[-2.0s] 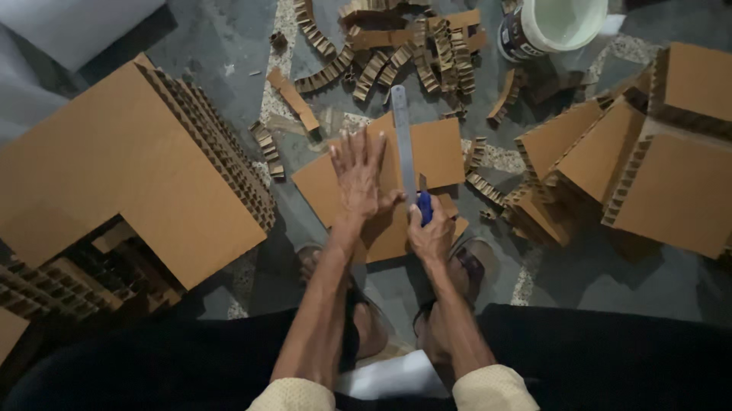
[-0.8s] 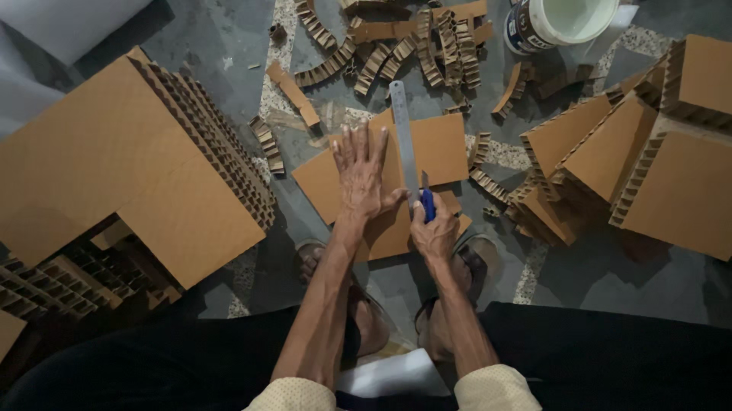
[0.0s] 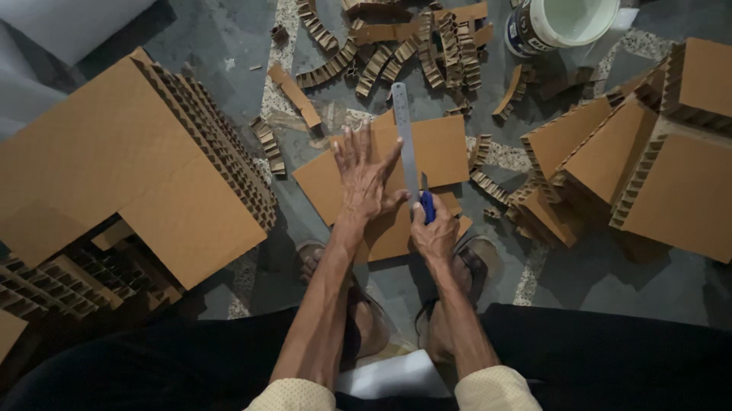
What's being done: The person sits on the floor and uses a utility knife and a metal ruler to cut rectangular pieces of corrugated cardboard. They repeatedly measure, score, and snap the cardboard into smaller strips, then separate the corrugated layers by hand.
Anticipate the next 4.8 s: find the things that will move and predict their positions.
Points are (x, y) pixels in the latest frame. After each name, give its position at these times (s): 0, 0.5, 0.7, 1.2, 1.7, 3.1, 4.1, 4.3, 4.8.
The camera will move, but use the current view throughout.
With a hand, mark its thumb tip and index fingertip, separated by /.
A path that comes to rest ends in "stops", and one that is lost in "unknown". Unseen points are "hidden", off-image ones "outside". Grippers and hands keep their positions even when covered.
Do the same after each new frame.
blue utility knife: (428, 205) (425, 204) (424, 203) (426, 172) (414, 147) (430, 218) (422, 171) (420, 167) (414, 145)
metal ruler: (407, 150) (407, 150) (407, 150) (402, 150) (401, 141) (413, 158) (419, 140) stops
left hand: (408, 198)/(400, 140) (403, 198)/(399, 138) (396, 198)/(397, 135) (401, 197)/(401, 135) (399, 191)/(402, 134) (400, 197)/(403, 142) (393, 239)/(395, 188) (404, 269)/(393, 192) (413, 266)/(394, 189)
right hand: (418, 203)/(424, 193) (418, 202)/(424, 191) (416, 201)/(423, 192) (422, 184)/(431, 162) (414, 152)/(419, 131) (424, 222)/(434, 207) (418, 175)/(424, 151) (417, 169)/(422, 147) (414, 154)/(416, 139)

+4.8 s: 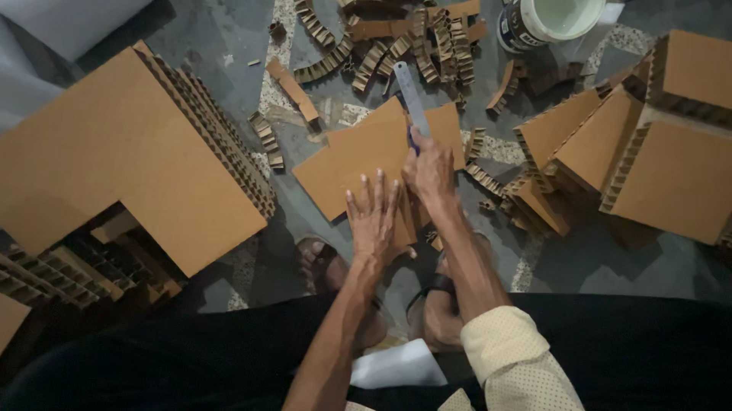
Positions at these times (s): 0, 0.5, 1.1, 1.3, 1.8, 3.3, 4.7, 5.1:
blue utility knife: (413, 137) (410, 138) (423, 190) (424, 192) (427, 158) (430, 199) (452, 216) (452, 225)
rectangular honeycomb cardboard piece: (396, 150) (395, 151) (396, 148) (395, 148) (397, 152) (401, 155) (389, 197) (384, 216)
left hand: (412, 255)/(394, 180) (413, 255)/(393, 180) (409, 254)/(394, 183) (410, 255)/(393, 184) (413, 258)/(396, 183) (389, 214)/(401, 178) (362, 185)/(335, 186) (346, 224)/(342, 222)
right hand: (414, 146)/(415, 131) (412, 140)/(414, 130) (426, 194)/(426, 175) (423, 193)/(424, 174) (426, 159)/(431, 135) (433, 202)/(430, 187) (441, 196)/(442, 190) (436, 227)/(444, 213)

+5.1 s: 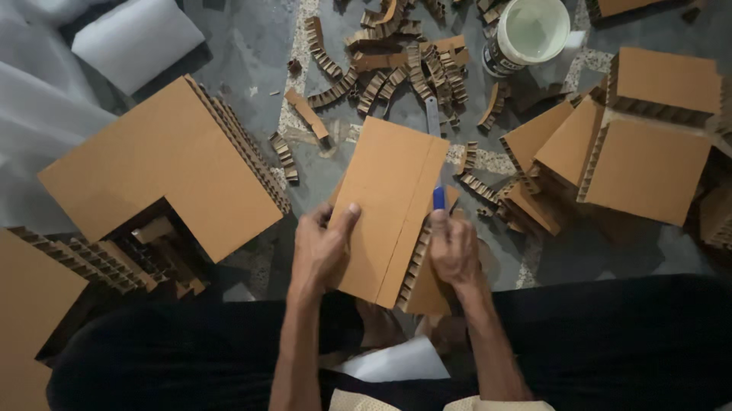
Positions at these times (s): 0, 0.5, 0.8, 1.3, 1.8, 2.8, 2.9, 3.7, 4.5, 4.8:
rectangular honeycomb cardboard piece: (385, 211) (398, 233) (386, 259) (392, 277) (387, 255) (385, 280) (385, 280) (387, 274) (384, 278) (390, 283)
honeycomb cardboard strip: hidden hidden hidden hidden hidden (399, 254) (398, 253) (397, 242) (394, 235) (411, 241)
left hand: (351, 211)/(349, 215) (373, 243)/(361, 236) (371, 248)/(362, 239) (368, 255)/(385, 257) (380, 263)/(311, 218) (398, 294)/(394, 278) (397, 295)/(396, 276) (385, 288)/(386, 265) (393, 298)/(396, 273) (389, 300)/(392, 276)
right hand: (434, 223)/(440, 212) (442, 211)/(432, 218) (427, 220)/(422, 225) (436, 250)/(420, 232) (421, 247)/(425, 219) (391, 259)/(384, 248) (393, 256)/(384, 246) (404, 274)/(404, 223) (400, 250)/(402, 240) (399, 254)/(411, 210)

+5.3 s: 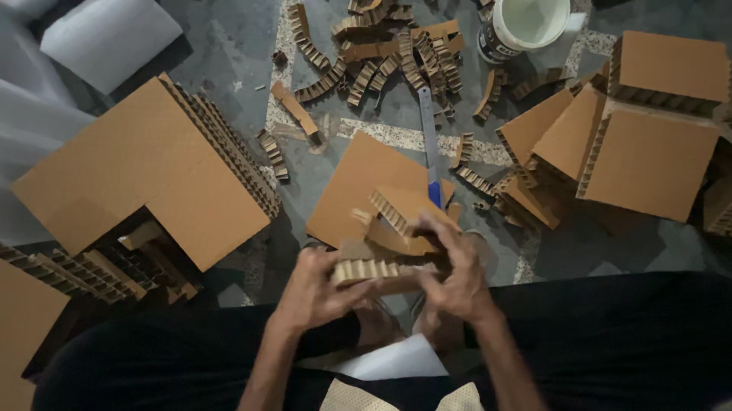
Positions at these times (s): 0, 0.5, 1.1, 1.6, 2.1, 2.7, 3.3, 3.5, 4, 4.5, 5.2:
rectangular honeycomb cardboard piece: (380, 272) (378, 274) (383, 266) (367, 264) (350, 277) (326, 291) (336, 279) (319, 265) (328, 238) (356, 230) (312, 282)
honeycomb cardboard strip: (395, 239) (389, 229) (432, 194) (402, 123) (363, 29) stops
honeycomb cardboard strip: hidden hidden hidden (423, 241) (426, 249) (407, 266) (397, 245) (369, 228) (374, 207) (391, 208) (425, 210)
left hand: (373, 285)/(369, 268) (376, 293)/(378, 268) (373, 283)/(369, 266) (362, 282)/(363, 252) (312, 302)/(308, 245) (364, 326)/(363, 312) (366, 311)/(363, 296) (350, 291)/(350, 278) (332, 283)/(327, 259) (339, 281)/(335, 262) (370, 325)/(372, 317)
right hand: (407, 265)/(421, 213) (411, 253)/(408, 236) (436, 221)/(435, 208) (412, 254)/(416, 223) (407, 253)/(418, 237) (387, 269)/(390, 251) (386, 234)/(387, 232) (367, 233)/(364, 220) (393, 217)/(391, 200) (399, 225)/(398, 216) (408, 235)/(414, 237)

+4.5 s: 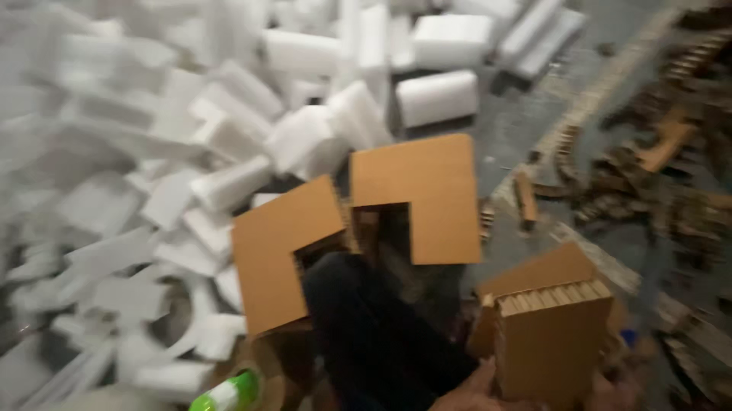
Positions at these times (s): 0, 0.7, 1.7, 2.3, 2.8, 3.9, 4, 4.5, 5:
rectangular honeycomb cardboard piece: (551, 346) (466, 357) (540, 409) (540, 407) (525, 407) (530, 406) (539, 409) outside outside
honeycomb cardboard strip: (596, 351) (631, 377) (648, 183) stops
honeycomb cardboard strip: hidden hidden hidden (567, 406) outside outside outside hidden hidden
left hand: (518, 378)/(518, 359) outside outside/(567, 395) outside/(569, 394) outside outside outside outside/(728, 380) outside
right hand: (599, 375)/(599, 365) (622, 392)/(624, 399) (626, 388)/(605, 370) outside/(596, 409) outside outside outside (662, 390)/(678, 375) outside

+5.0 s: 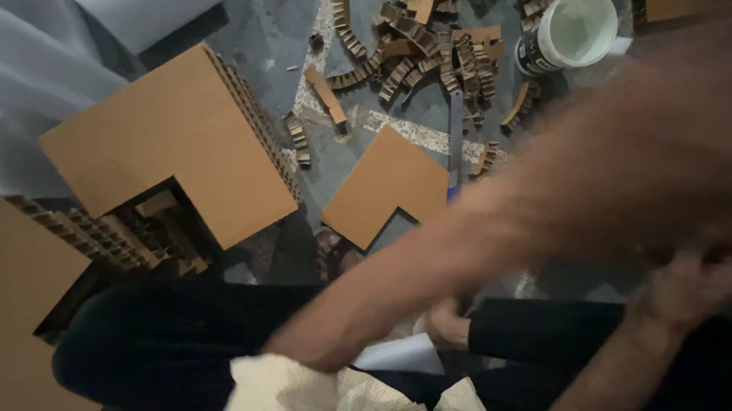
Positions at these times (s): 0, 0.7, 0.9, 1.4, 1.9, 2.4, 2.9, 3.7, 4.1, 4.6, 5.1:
blue utility knife: (453, 194) (453, 194) (447, 204) (432, 186) (393, 115) (393, 112) (400, 140) (410, 183) (467, 196) (427, 205) (419, 220)
metal ruler: (455, 143) (455, 143) (455, 143) (455, 143) (455, 143) (455, 143) (455, 143) (455, 143) (459, 154) (404, 158) (401, 164)
rectangular honeycomb cardboard piece: (555, 253) (604, 277) stops
L-shaped cardboard piece: (389, 179) (412, 148) (413, 143) (411, 136) (414, 130) (416, 130) (415, 128) (410, 127) (414, 136) (411, 146) (410, 145)
left hand: (663, 271)/outside (372, 198)/(375, 134) (384, 189)/(376, 123) (398, 166)/(384, 111) (393, 167)/(373, 106) (389, 167)/(374, 108) (383, 159)/(373, 107) (392, 156)/(369, 103) (386, 174)/(386, 114) (390, 188)/(386, 118) (394, 186)/(391, 119)
right hand: (659, 221)/(661, 210) (474, 224)/(487, 211) (450, 193)/(472, 180) (440, 174)/(441, 171) (396, 125)/(395, 111) (399, 123)/(397, 108) (390, 112)/(389, 126) (417, 201)/(418, 189) (457, 204)/(473, 200) (420, 212)/(428, 199) (414, 229)/(421, 216)

